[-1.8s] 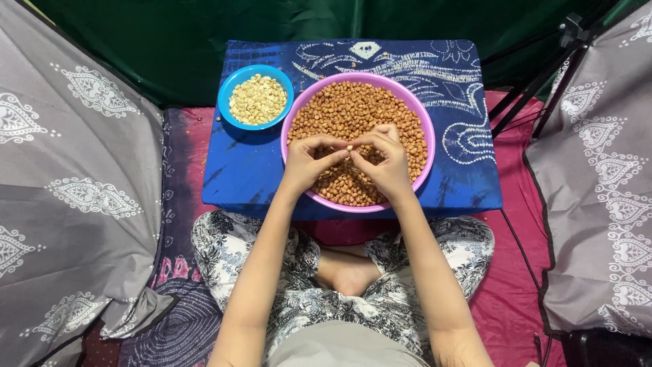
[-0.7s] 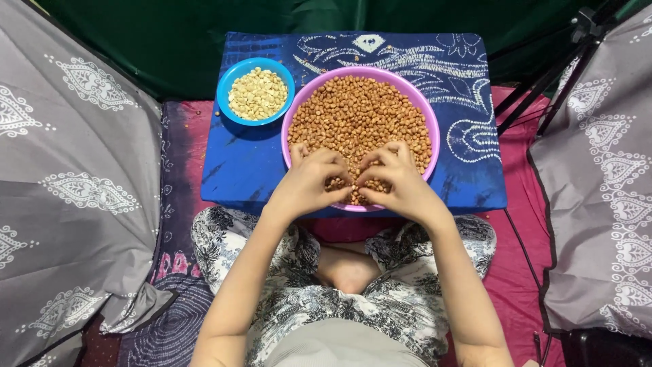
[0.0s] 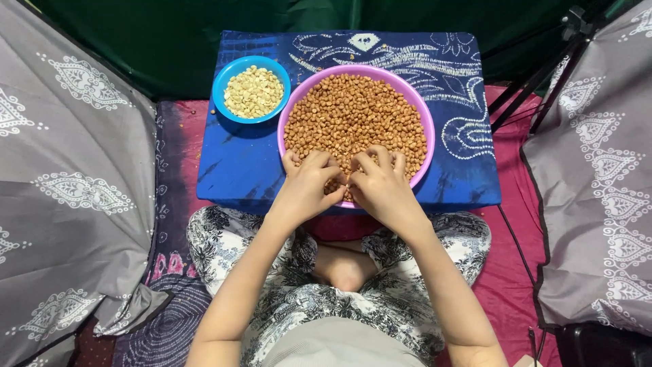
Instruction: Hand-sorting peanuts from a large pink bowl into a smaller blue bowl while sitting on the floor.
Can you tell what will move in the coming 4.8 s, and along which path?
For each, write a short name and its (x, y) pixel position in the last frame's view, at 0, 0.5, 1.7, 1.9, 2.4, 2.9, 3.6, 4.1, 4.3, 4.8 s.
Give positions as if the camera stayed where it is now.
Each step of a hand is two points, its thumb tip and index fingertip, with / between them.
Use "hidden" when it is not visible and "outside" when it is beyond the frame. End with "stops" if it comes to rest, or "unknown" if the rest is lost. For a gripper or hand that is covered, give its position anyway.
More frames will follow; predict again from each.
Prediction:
pale peeled peanut: (348, 185) (347, 183) (270, 89) (268, 96) hidden hidden hidden hidden hidden hidden
reddish-brown peanut: hidden hidden hidden hidden hidden hidden hidden (361, 128) (360, 123) (358, 141)
left hand: (344, 191)/(335, 184) (342, 189)/(339, 182) (268, 92)/(268, 92) (266, 99)/(266, 100) (278, 108)/(275, 106) (343, 115)/(342, 124) (354, 140)/(354, 137) (355, 132)/(355, 131) (359, 129)/(360, 126) (353, 143)/(357, 138)
right hand: (357, 192)/(357, 186) (354, 187)/(356, 184) (270, 91)/(274, 88) (272, 99)/(275, 97) (326, 96)/(332, 94) (368, 115)/(371, 123) (365, 141)/(366, 134) (363, 130)/(364, 128) (360, 128)/(359, 123) (358, 145)/(360, 142)

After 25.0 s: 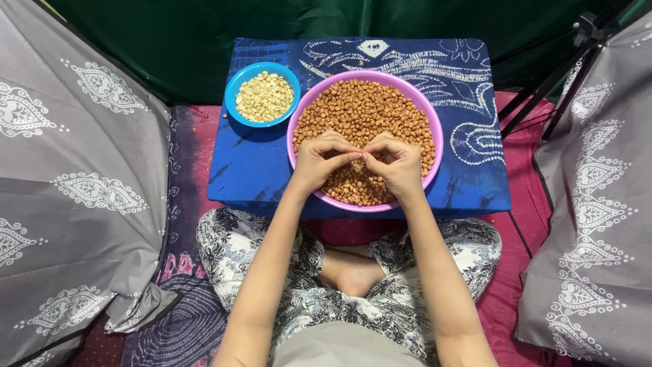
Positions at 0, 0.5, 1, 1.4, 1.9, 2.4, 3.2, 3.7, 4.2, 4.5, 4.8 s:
reddish-brown peanut: (363, 153) (360, 152) (361, 147) (357, 147) (362, 143) (312, 103) hidden hidden hidden hidden hidden
left hand: (357, 159)/(357, 152) (356, 157)/(356, 152) (355, 152)/(355, 146) (355, 153)/(354, 146) (358, 149)/(357, 142) (312, 112)/(308, 103) (285, 99)/(286, 99) (354, 125)/(354, 122) (362, 143)/(363, 137) stops
right hand: (360, 156)/(365, 155) (361, 156)/(365, 155) (366, 147)/(364, 151) (359, 151)/(361, 147) (364, 145)/(364, 145) (314, 108)/(315, 105) (315, 101)/(327, 103) (393, 135)/(395, 129) (380, 144)/(382, 139) (381, 148)/(383, 142) (375, 146)/(378, 143)

